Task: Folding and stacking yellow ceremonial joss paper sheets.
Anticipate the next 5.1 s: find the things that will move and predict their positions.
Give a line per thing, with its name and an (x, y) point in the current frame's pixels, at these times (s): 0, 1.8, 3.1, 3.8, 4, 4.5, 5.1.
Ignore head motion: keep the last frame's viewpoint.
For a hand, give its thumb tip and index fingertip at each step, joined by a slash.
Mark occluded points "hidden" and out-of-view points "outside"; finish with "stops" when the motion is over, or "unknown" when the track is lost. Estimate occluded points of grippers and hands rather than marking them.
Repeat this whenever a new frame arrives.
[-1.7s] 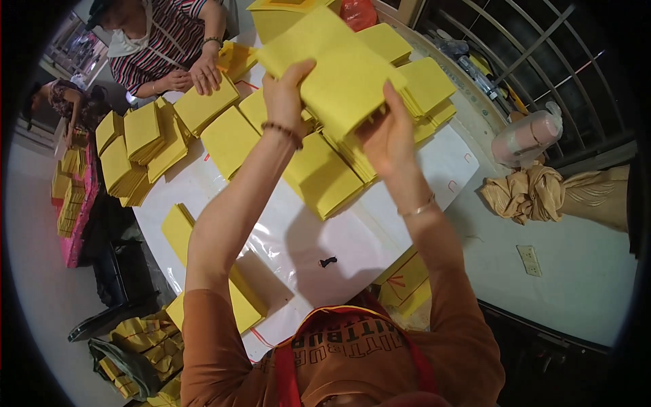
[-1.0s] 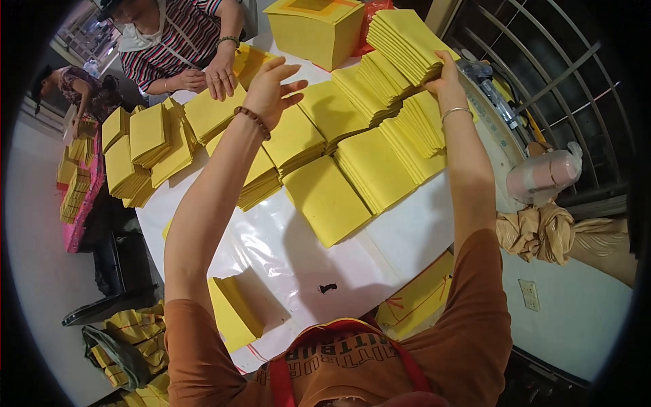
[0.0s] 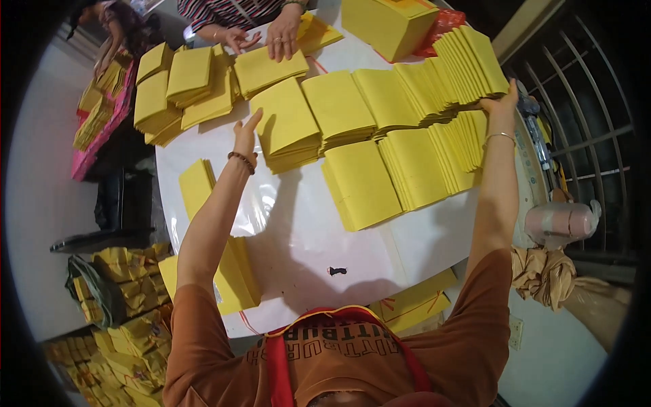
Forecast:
thick stack of folded yellow joss paper: (287, 122) (260, 115) (469, 151) (460, 169) (484, 174) (529, 153) (502, 133)
left hand: (263, 110)/(245, 120) (220, 119)/(234, 107) (437, 150)/(453, 143) (413, 168)/(436, 160) (430, 169)/(454, 160) (526, 148)/(505, 128) (504, 113)/(502, 119)
right hand: (513, 79)/(494, 71) (465, 150)/(467, 138) (501, 130)/(491, 132) (506, 139)/(499, 136) (523, 141)/(517, 139) (567, 190)/(546, 165) (527, 144)/(522, 135)

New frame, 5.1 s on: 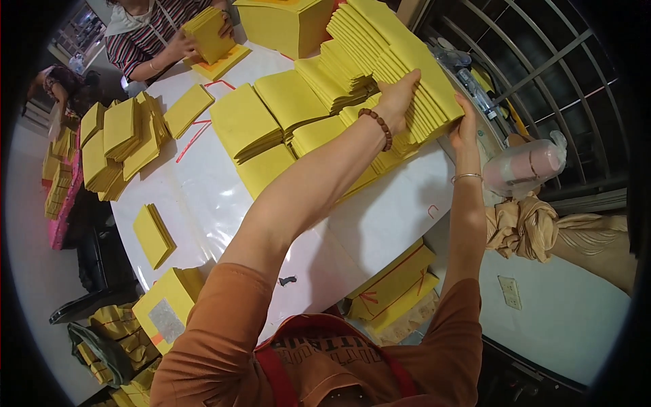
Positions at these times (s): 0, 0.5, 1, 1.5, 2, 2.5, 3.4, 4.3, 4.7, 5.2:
left hand: (416, 70)/(418, 77) (409, 77)/(382, 84) (410, 83)/(371, 79) (349, 82)/(331, 70) (314, 84)/(311, 77) (312, 90)/(312, 81) (220, 122)/(223, 130) (251, 134)/(226, 142) (225, 119)/(198, 130) (132, 191)/(136, 176)
right hand: (457, 95)/(451, 88) (460, 93)/(452, 86) (473, 99)/(454, 92) (480, 64)/(475, 57) (387, 31)/(390, 25) (373, 34)/(380, 26) (265, 116)/(269, 98) (248, 175)/(248, 156) (239, 263)/(229, 250) (263, 301)/(262, 291)

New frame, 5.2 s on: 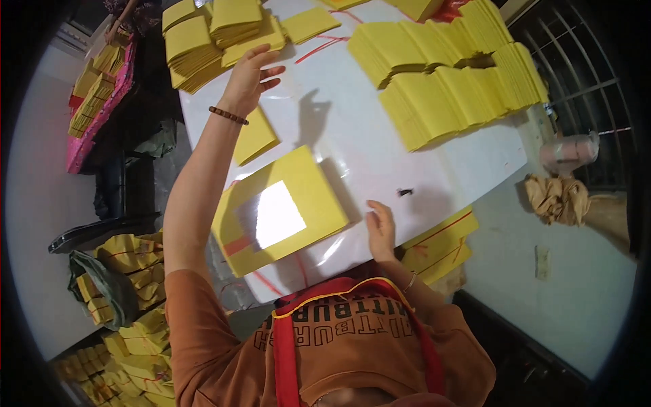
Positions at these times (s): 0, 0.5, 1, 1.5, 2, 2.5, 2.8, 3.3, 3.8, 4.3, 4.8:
small pile of folded yellow joss paper: (254, 135) (254, 135) (245, 126) (252, 131) (256, 125) (284, 117) (279, 117) (273, 116) stops
tall stack of silver-foil joss paper: (277, 212) (277, 212) (277, 212) (277, 212) (277, 212) (277, 212) (277, 212) (284, 214) (269, 211) (264, 211) (261, 213)
left hand: (272, 55)/(269, 50) (225, 142)/(228, 136) (242, 158)/(241, 141) (244, 153)/(256, 141) (251, 148)/(262, 133) (278, 137)/(292, 129) (271, 141)/(288, 129) (273, 172)/(292, 180) (259, 152)/(289, 158) (252, 169)/(285, 158) (228, 223)/(253, 207)
right hand: (367, 215)/(368, 205) (368, 219)/(370, 211) (366, 221)/(372, 213) (359, 242)/(375, 238) (350, 238)/(369, 236) (358, 258)/(365, 250) (334, 261)/(341, 247) (286, 258)/(309, 251) (307, 273)/(326, 252) (273, 254)/(308, 254) (259, 269)/(286, 250)

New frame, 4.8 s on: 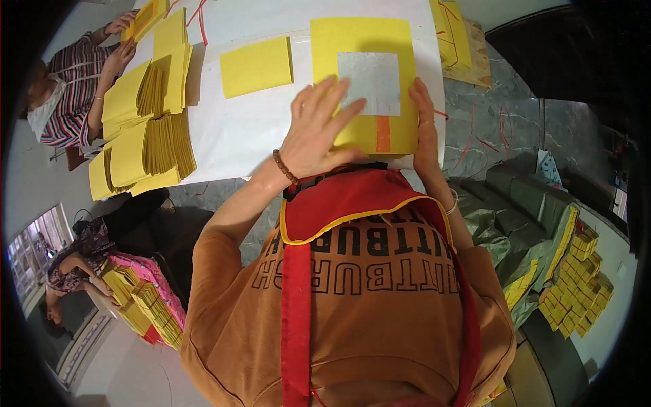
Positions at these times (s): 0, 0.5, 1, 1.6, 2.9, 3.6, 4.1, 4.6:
thin bunch of yellow joss sheets: hidden (363, 86) (365, 82) (364, 82) (368, 83) (370, 112) (375, 87) (371, 84)
left hand: (356, 141)/(354, 93) (359, 157)/(372, 114) (357, 125)/(357, 122) (349, 125)/(350, 125) (344, 115)/(348, 91) (336, 135)/(340, 123) (340, 80)/(328, 77) (335, 71)/(323, 67)
right hand: (423, 120)/(411, 88) (409, 130)/(393, 119) (425, 112)/(400, 117) (424, 112)/(398, 108) (398, 117)/(410, 81) (403, 138)/(397, 126) (400, 105)/(412, 77) (400, 95)/(407, 80)

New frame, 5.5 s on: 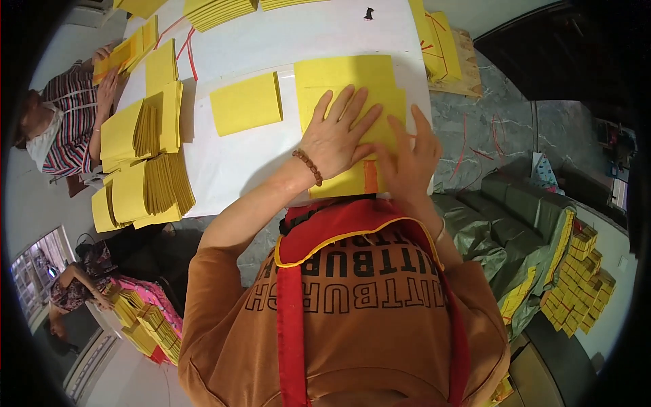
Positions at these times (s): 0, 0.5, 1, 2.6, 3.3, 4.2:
thin bunch of yellow joss sheets: (354, 122) (357, 122) (309, 89) (245, 103) stops
left hand: (370, 145)/(379, 106) (354, 162)/(367, 134) (287, 113)/(301, 83) (289, 117)/(290, 100) (341, 173)/(341, 166) (334, 161)/(335, 165)
right hand: (375, 145)/(388, 121) (360, 181)/(368, 142) (424, 149)/(423, 127) (418, 134)/(414, 116) (400, 160)/(386, 152) (401, 166)/(388, 144)

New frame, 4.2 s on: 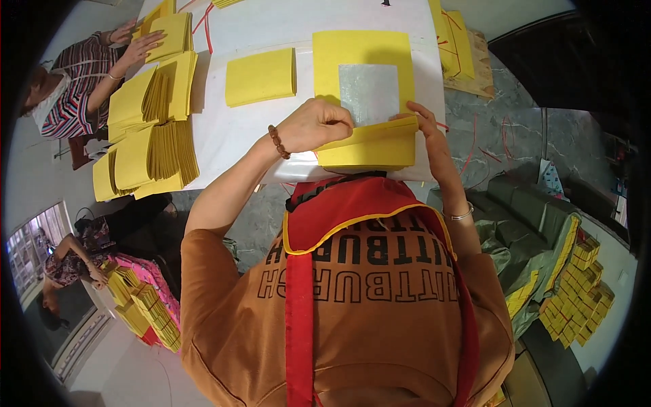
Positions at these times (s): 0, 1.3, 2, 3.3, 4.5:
thin bunch of yellow joss sheets: (365, 96) (371, 110) (364, 108) (361, 103) (255, 70)
left hand: (346, 131)/(347, 136) (331, 134)/(333, 121) (331, 113)/(308, 75) (355, 144)/(356, 102) (254, 91)/(262, 65)
right hand: (414, 141)/(402, 120) (400, 147)/(398, 136) (400, 118)/(401, 105) (348, 132)/(357, 90) (414, 120)/(417, 96)

